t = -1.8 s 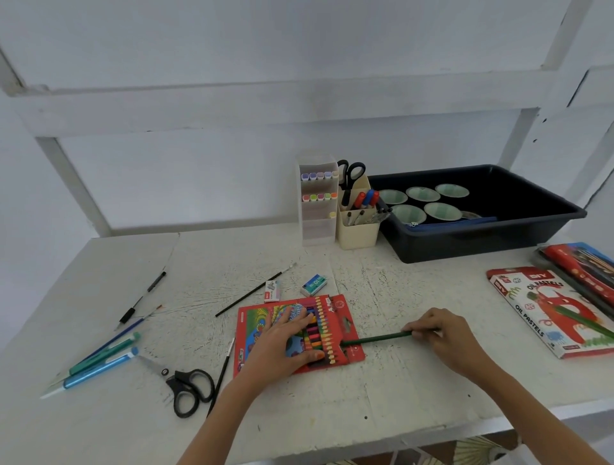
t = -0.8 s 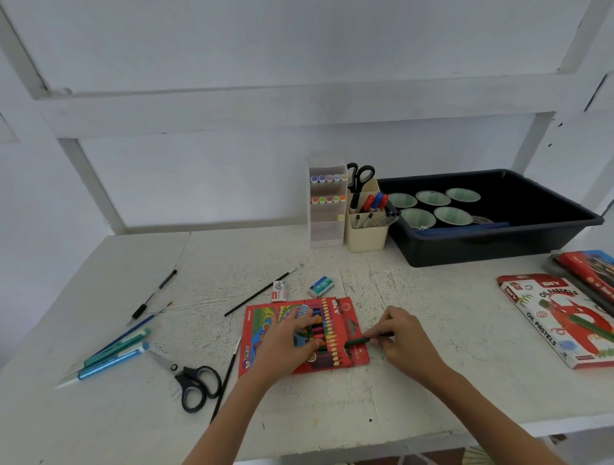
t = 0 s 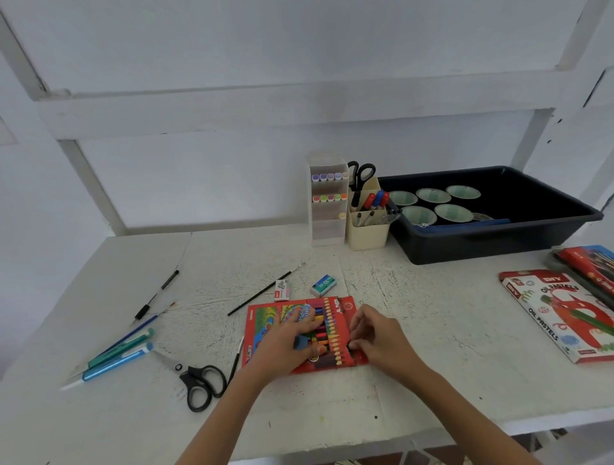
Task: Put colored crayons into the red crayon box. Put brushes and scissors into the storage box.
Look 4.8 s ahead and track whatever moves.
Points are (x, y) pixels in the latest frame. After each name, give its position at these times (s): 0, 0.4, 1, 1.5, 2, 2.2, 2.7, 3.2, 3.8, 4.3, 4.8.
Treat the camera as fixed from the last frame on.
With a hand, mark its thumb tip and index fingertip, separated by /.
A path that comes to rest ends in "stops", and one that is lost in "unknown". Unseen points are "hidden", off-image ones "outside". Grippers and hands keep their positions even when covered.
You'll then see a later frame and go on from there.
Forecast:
red colored pencil box: (305, 337) (303, 336) (352, 356) (382, 355) (529, 328) (552, 322) (553, 313) (511, 276) stops
white and red eraser: (282, 290) (282, 290) (282, 290) (282, 290) (282, 290) (282, 290) (282, 290) (282, 290) (282, 290) (283, 287) (314, 240)
blue and green eraser: (323, 285) (323, 285) (323, 285) (323, 285) (323, 285) (323, 285) (323, 285) (323, 285) (323, 285) (320, 287) (336, 244)
left hand: (323, 344)/(324, 310) (324, 343)/(323, 310) (329, 322)/(321, 300) (361, 332)/(352, 328) (512, 312)/(497, 305) (535, 313)/(520, 308) (546, 306)/(515, 291) (483, 293)/(480, 278) (284, 313)/(282, 300) (291, 296)/(287, 295) (319, 248)/(315, 240)
right hand: (355, 343)/(355, 331) (351, 342)/(349, 335) (402, 340)/(411, 332) (419, 357)/(427, 337) (574, 324)/(579, 309) (584, 320)/(594, 302) (588, 319)/(587, 297) (507, 302)/(494, 290) (333, 294)/(331, 283) (309, 290)/(321, 274) (334, 252)/(332, 237)

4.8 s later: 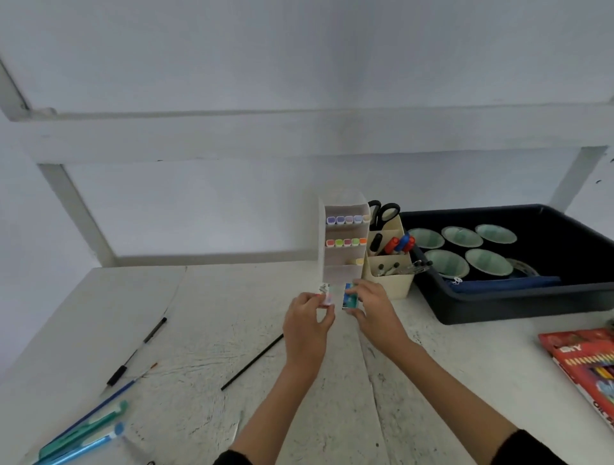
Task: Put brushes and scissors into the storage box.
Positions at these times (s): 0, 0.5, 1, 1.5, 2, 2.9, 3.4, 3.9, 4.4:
white and red eraser: (325, 294) (329, 288) (333, 282) (336, 277) stops
blue and green eraser: (350, 296) (347, 276) stops
light blue marker: (84, 448) (84, 448) (84, 448) (84, 448) (84, 448) (95, 441) (152, 372) (321, 282) hidden
green marker: (82, 431) (82, 431) (82, 431) (82, 431) (82, 431) (112, 417) (213, 363) (358, 280) hidden
left hand: (331, 305)/(327, 293) (346, 313)/(348, 295) (346, 307)/(349, 290) (335, 323)/(335, 305) (220, 378)/(220, 362) (120, 453)/(117, 432) (167, 369)/(165, 351) (322, 288)/(321, 273) (343, 287)/(345, 264)
right hand: (348, 306)/(346, 288) (348, 312)/(343, 292) (352, 314)/(348, 300) (358, 327)/(353, 302) (259, 369)/(246, 366) (120, 401)/(129, 389) (231, 361)/(230, 358) (364, 291)/(364, 272) (360, 294)/(355, 276)

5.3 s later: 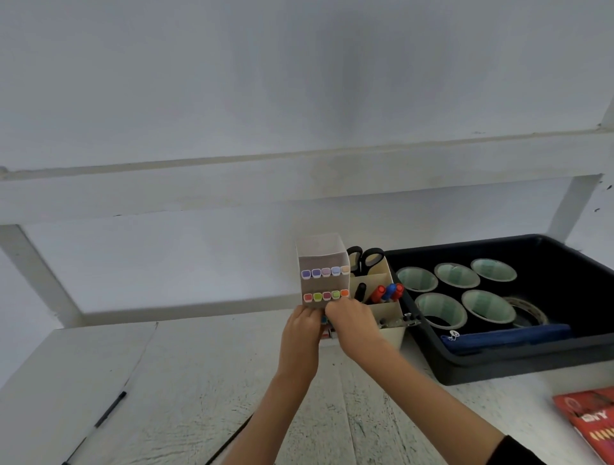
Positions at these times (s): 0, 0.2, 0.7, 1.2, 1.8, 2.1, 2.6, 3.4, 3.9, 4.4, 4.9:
blue paintbrush: outside outside outside outside outside outside outside outside outside outside (423, 231)
long black paintbrush: (230, 439) (230, 439) (230, 439) (230, 439) (236, 425) (237, 446) outside outside outside outside (422, 250)
long black paintbrush: outside outside outside outside outside outside outside outside outside outside (419, 251)
left hand: (326, 333)/(328, 315) (333, 346)/(333, 325) (327, 327)/(325, 290) (256, 380)/(260, 362) outside outside outside outside outside/(245, 463) (303, 427)/(304, 412) (333, 360)/(344, 357)
right hand: (339, 316)/(332, 313) (341, 315)/(332, 312) (340, 320)/(333, 310) (290, 374)/(275, 367) (270, 404)/(251, 392) (259, 421)/(254, 417) outside outside outside outside (419, 231)/(423, 226)

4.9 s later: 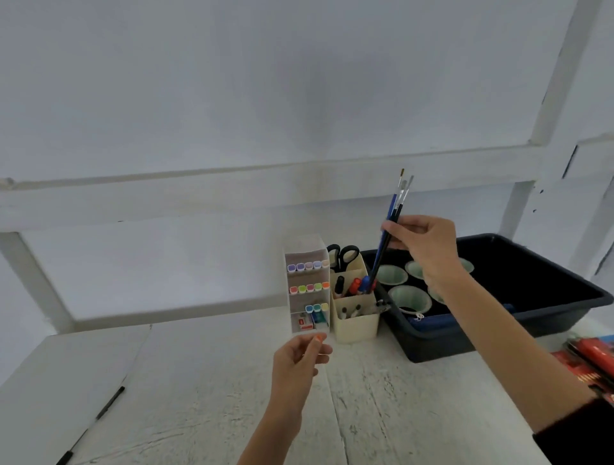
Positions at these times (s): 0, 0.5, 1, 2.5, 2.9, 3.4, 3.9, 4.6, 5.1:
blue paintbrush: (387, 225) (364, 241) (360, 256) (355, 259) (355, 259) hidden hidden hidden hidden
long black paintbrush: (386, 240) (367, 245) (363, 258) (356, 260) (356, 260) hidden hidden hidden hidden
long black paintbrush: (383, 241) (364, 246) (361, 259) (356, 260) (356, 260) hidden hidden hidden hidden
black-handled scissors: hidden hidden hidden (221, 455) (380, 269) (360, 249) (349, 259) stops
black and clear pen: (91, 426) (91, 426) (91, 426) (91, 426) (91, 426) (91, 426) (91, 426) (94, 429) (151, 396)
left hand: (316, 336)/(326, 334) (302, 327)/(310, 326) (280, 352)/(288, 352) outside (297, 394)/(304, 376) (301, 387)/(313, 378) (281, 354)/(291, 342) (111, 422)/(117, 404) (129, 423)/(131, 417)
right hand: (383, 226)/(387, 222) (360, 245)/(363, 244) (373, 261)/(370, 246) (218, 460)/(225, 435) (385, 260)/(388, 250) (364, 237)/(362, 237) (356, 241)/(354, 261) (211, 396)/(188, 406) (181, 412)/(183, 396)

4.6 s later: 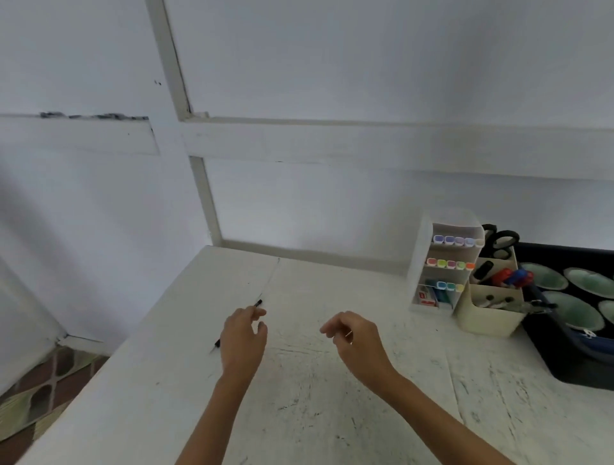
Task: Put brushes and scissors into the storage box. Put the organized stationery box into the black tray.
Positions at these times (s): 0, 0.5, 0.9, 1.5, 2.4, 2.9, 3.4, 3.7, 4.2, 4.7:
black and clear pen: (238, 324) (279, 315) (448, 295) (523, 294) (473, 296) stops
left hand: (260, 324)/(264, 312) (271, 329)/(274, 326) (431, 318)/(435, 309) (485, 303)/(486, 285) (530, 323)/(541, 304) outside outside outside outside outside
right hand: (341, 333)/(324, 334) (315, 336)/(315, 324) (449, 293)/(474, 265) (539, 283)/(548, 273) (562, 323)/(550, 295) outside outside outside outside outside

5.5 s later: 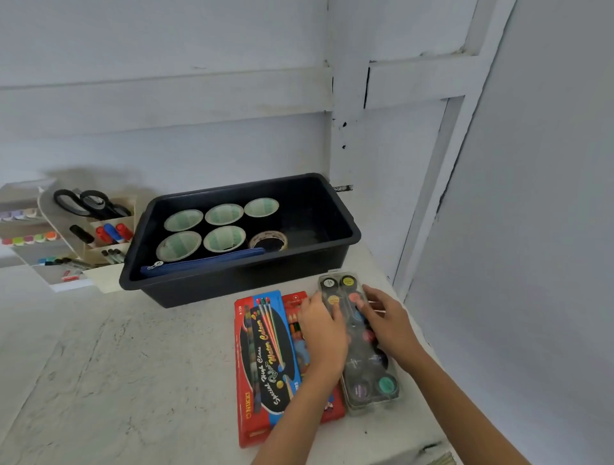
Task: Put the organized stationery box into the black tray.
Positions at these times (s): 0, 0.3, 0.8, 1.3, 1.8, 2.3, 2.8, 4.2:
clear plastic paint palette case: (357, 339) (368, 336) (376, 344) (331, 218) (307, 206) (309, 232) stops
left hand: (333, 296)/(326, 296) (349, 294)/(345, 295) (354, 306)/(338, 291) (310, 184)/(301, 181) (292, 185)/(282, 188) (296, 213)/(288, 215) (297, 214)/(291, 212) (248, 330)/(244, 331)
right hand: (356, 292)/(359, 283) (372, 296)/(370, 281) (383, 311)/(383, 286) (337, 185)/(333, 166) (308, 183)/(303, 174) (309, 213)/(304, 211) (309, 213)/(307, 211) (281, 333)/(290, 311)

